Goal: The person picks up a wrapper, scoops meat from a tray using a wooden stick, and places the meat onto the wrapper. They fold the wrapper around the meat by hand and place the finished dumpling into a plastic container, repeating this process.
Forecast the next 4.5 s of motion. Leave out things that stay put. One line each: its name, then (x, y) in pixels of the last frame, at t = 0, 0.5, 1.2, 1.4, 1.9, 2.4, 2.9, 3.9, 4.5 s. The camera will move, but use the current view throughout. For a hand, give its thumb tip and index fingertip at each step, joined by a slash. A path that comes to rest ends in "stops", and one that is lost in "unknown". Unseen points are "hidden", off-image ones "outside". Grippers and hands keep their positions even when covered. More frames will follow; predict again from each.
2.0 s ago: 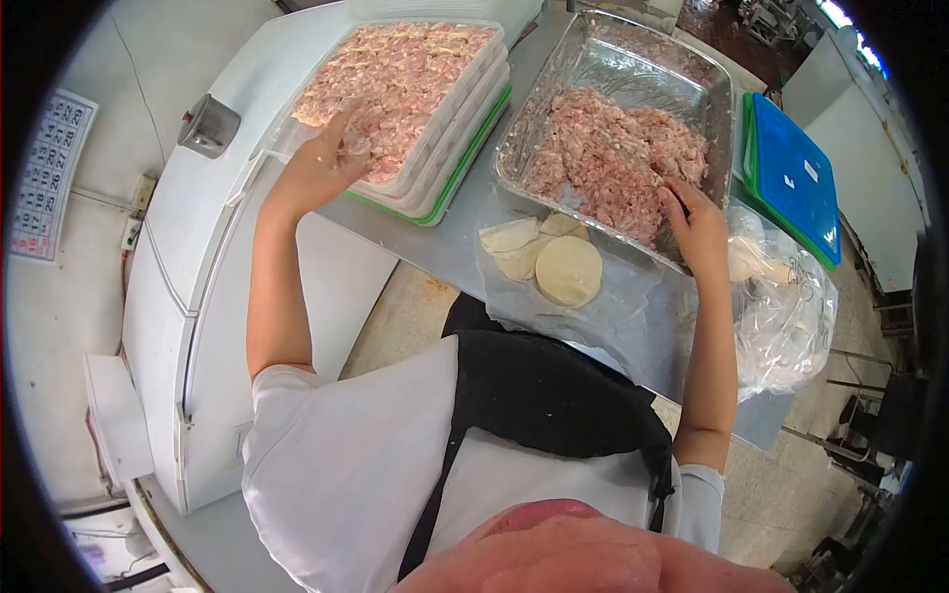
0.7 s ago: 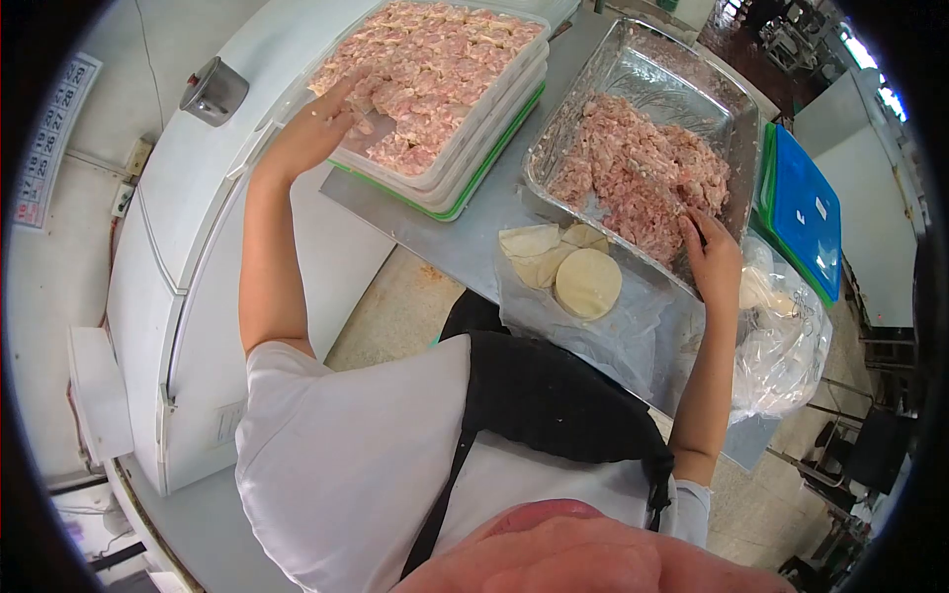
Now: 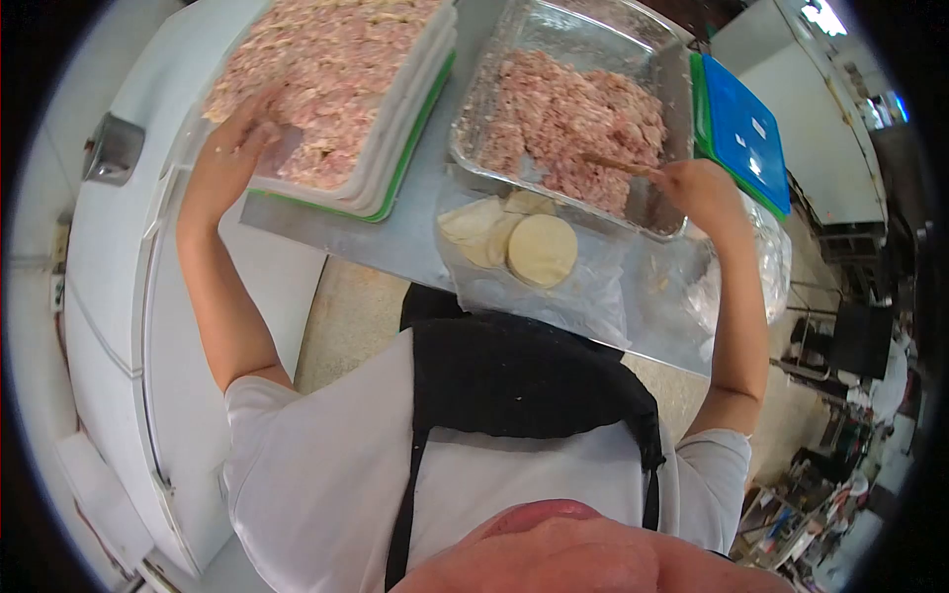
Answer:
flat wooden stick: (620, 165) (554, 185) (563, 175) (544, 170) (597, 107) (600, 142) (611, 127) (648, 151) (620, 144)
round wrapper / meat dumpling: (470, 222) (470, 222) (460, 222) (468, 213) (537, 103) (530, 103) (538, 89) (571, 126) (542, 107)
left hand: (274, 126)/(286, 77) (513, 207)/(514, 197) (455, 203)/(460, 205) (461, 212)/(476, 200) (509, 61)/(540, 62) (485, 45)/(541, 58) (562, 104)/(556, 55) (585, 156)/(599, 71) (558, 108)/(558, 102)
right hand: (659, 172)/(673, 185) (590, 198)/(609, 204) (584, 174)/(595, 176) (557, 169)/(576, 174) (613, 127)/(588, 128) (644, 173)/(638, 152) (652, 149)/(641, 136) (690, 199)/(680, 176) (652, 170)/(652, 156)

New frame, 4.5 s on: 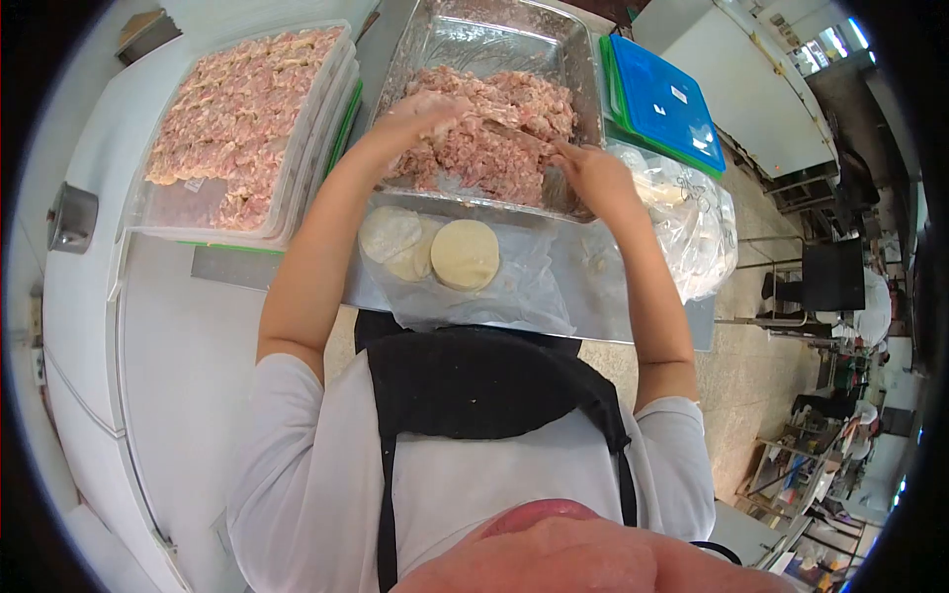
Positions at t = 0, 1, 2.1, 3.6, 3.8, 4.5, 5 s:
flat wooden stick: (525, 138) (520, 121) (446, 164) (488, 152) (493, 123) (500, 125) (504, 134)
round wrapper / meat dumpling: (390, 234) hidden (379, 215) (431, 127) (447, 118) (424, 105) (441, 118)
left hand: (453, 117)/(456, 111) (431, 172)/(443, 162) (380, 218)/(389, 214) (374, 102)/(424, 94) (405, 81)/(437, 77) (375, 65)/(429, 73) (463, 129)/(463, 71)
right hand: (560, 155)/(560, 142) (547, 133)/(528, 114) (483, 148)/(493, 146) (536, 178)/(536, 163) (536, 145)/(533, 130) (539, 149)/(533, 128) (556, 160)/(548, 150)

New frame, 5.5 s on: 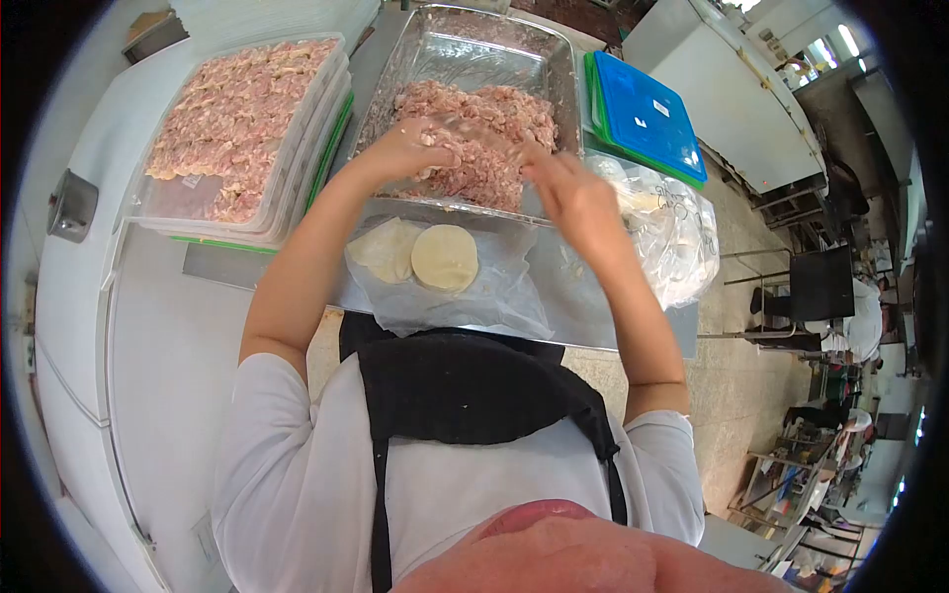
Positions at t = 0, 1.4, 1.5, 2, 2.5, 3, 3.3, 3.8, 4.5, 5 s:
flat wooden stick: (492, 144) (464, 162) (482, 149) (486, 131) (491, 156) (485, 149) (483, 149) (479, 152) (492, 197) (510, 188)
round wrapper / meat dumpling: (436, 141) (435, 146) (432, 144) (418, 124) (145, 186) (197, 180) (208, 179) (207, 171) (216, 173) (216, 173)
left hand: (455, 156)/(451, 134) (450, 180)/(457, 134) (453, 172)/(450, 131) (441, 148)/(432, 122) (154, 187)/(138, 166) (194, 202)/(182, 141) (209, 188)/(203, 130) (214, 187)/(209, 130) (438, 262)/(456, 234) (431, 270)/(438, 237)
right hand: (535, 173)/(530, 145) (511, 189)/(504, 171) (535, 172)/(531, 151) (530, 164)/(528, 140) (507, 166)/(506, 154) (507, 168)/(509, 157) (504, 169)/(507, 159) (503, 170)/(506, 157) (524, 195)/(548, 198) (544, 189)/(562, 191)

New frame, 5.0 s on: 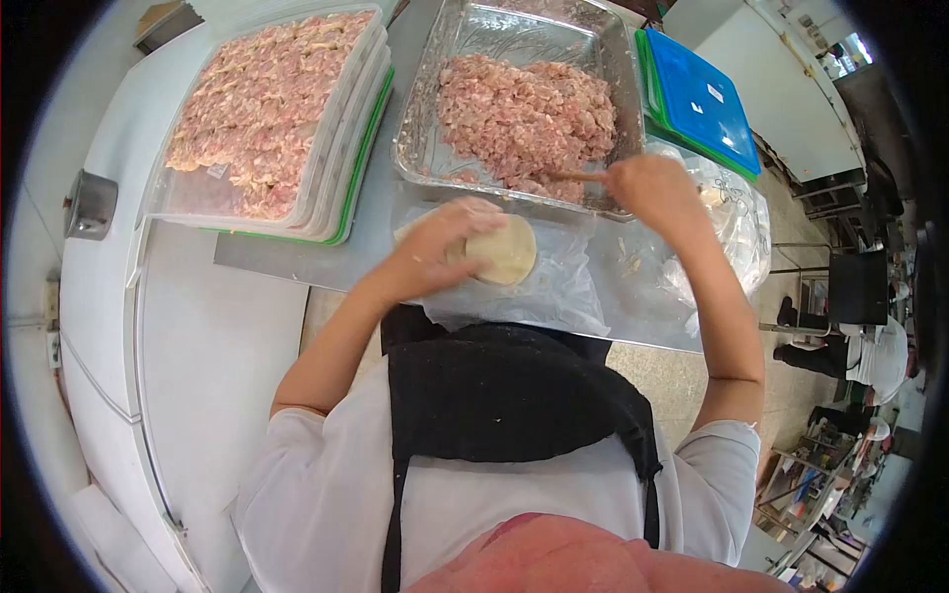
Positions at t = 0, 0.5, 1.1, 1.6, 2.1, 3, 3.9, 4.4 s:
flat wooden stick: (572, 176) (523, 183) (514, 185) (528, 160) (486, 165) (466, 166) (560, 128) (557, 110)
round wrapper / meat dumpling: (433, 237) (433, 237) (450, 225) (433, 207) (454, 219) (443, 234) (483, 99) (485, 88)
left hand: (490, 266)/(498, 230) (434, 258)/(437, 231) (437, 241)/(439, 226) (420, 212)/(424, 198) (443, 221)/(443, 207) (434, 213)/(452, 204) (417, 61)/(487, 61) (500, 88)/(491, 40)
right hand: (610, 180)/(627, 183) (564, 176)/(582, 189) (547, 189)/(566, 196) (567, 159)/(587, 168) (519, 158)/(542, 162) (494, 163)/(497, 167) (615, 165)/(610, 136) (605, 143)/(599, 126)

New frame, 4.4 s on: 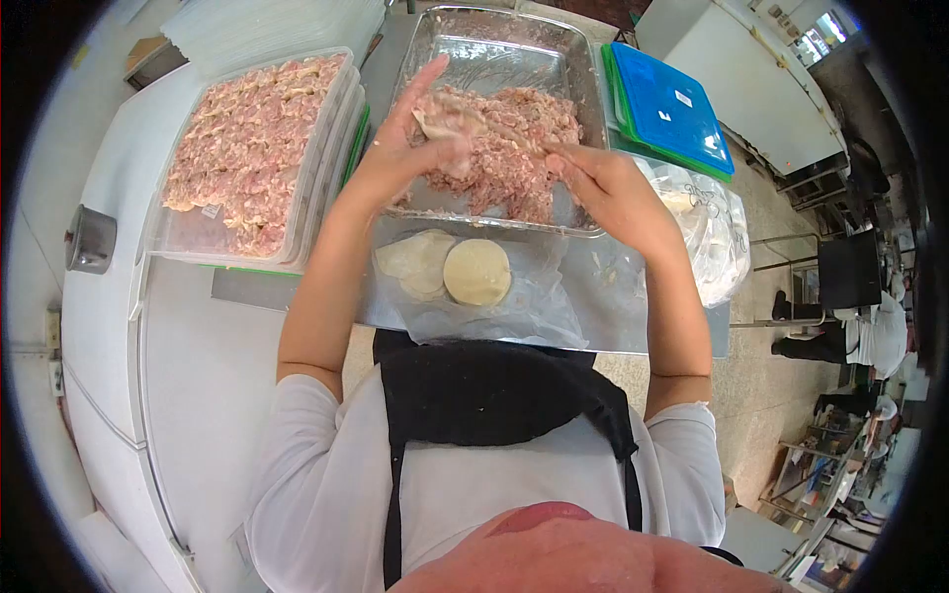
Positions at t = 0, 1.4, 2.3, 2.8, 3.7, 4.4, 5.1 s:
flat wooden stick: (512, 139) (514, 141) (526, 130) (526, 141) (509, 152) (435, 187) (443, 204)
round wrapper / meat dumpling: (446, 125) (435, 150) (349, 139) (176, 217) (214, 207) stops
round wrapper / meat dumpling: (411, 256) (411, 256) (411, 256) (411, 256) (411, 256) (416, 259) (384, 269)
left hand: (456, 126)/(449, 78) (455, 167)/(448, 122) (400, 172)/(381, 116) (192, 224)/(168, 192) (214, 223)/(194, 170) (406, 260)/(404, 250) (371, 248)/(392, 237)
right hand: (557, 166)/(554, 150) (575, 178)/(571, 151) (550, 154)/(547, 132) (547, 159)/(544, 148) (527, 170)/(525, 152) (466, 187)/(477, 189) (466, 201)/(485, 204)

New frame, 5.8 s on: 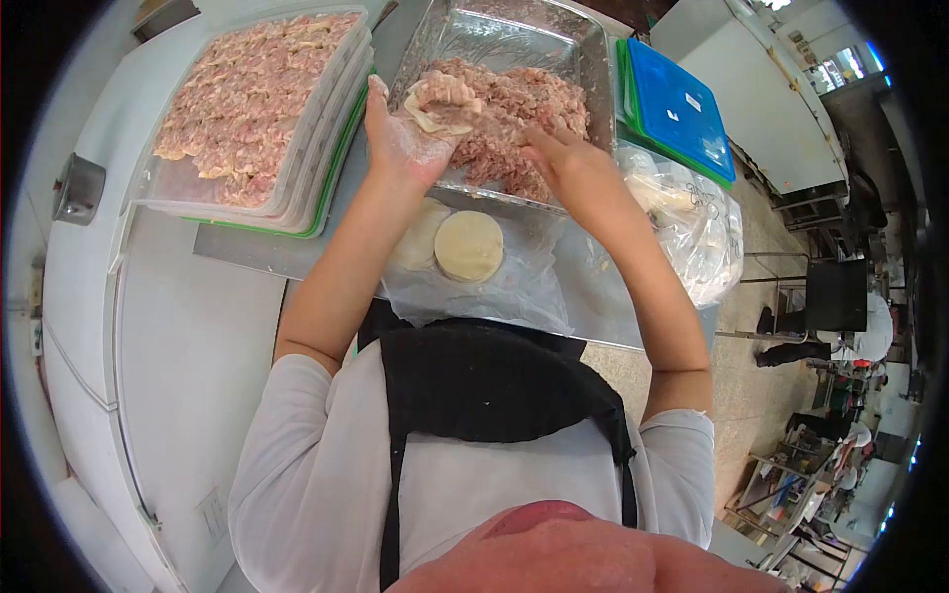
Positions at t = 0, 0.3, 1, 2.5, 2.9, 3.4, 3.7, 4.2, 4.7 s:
flat wooden stick: (486, 126) (530, 170) (477, 115) (494, 135) (531, 132) (527, 136) (550, 120) (510, 130) (533, 116)
round wrapper / meat dumpling: (440, 107) (395, 102) (445, 92) (461, 120) (463, 124) (481, 125) (453, 126) (448, 120) (261, 121)
left hand: (370, 76)/(437, 69) (346, 85)/(385, 69) (392, 48)/(451, 61) (474, 146)/(481, 113) (485, 150)/(476, 118) (501, 153)/(486, 102) (479, 166)/(486, 94) (468, 158)/(468, 108) (280, 151)/(271, 101)
right hand: (539, 143)/(540, 127) (549, 163)/(563, 163) (533, 148)/(529, 124) (544, 171)/(537, 146) (597, 170)/(590, 142) (583, 167)/(582, 147) (615, 164)/(609, 138) (580, 157)/(576, 132) (558, 138)/(556, 121)

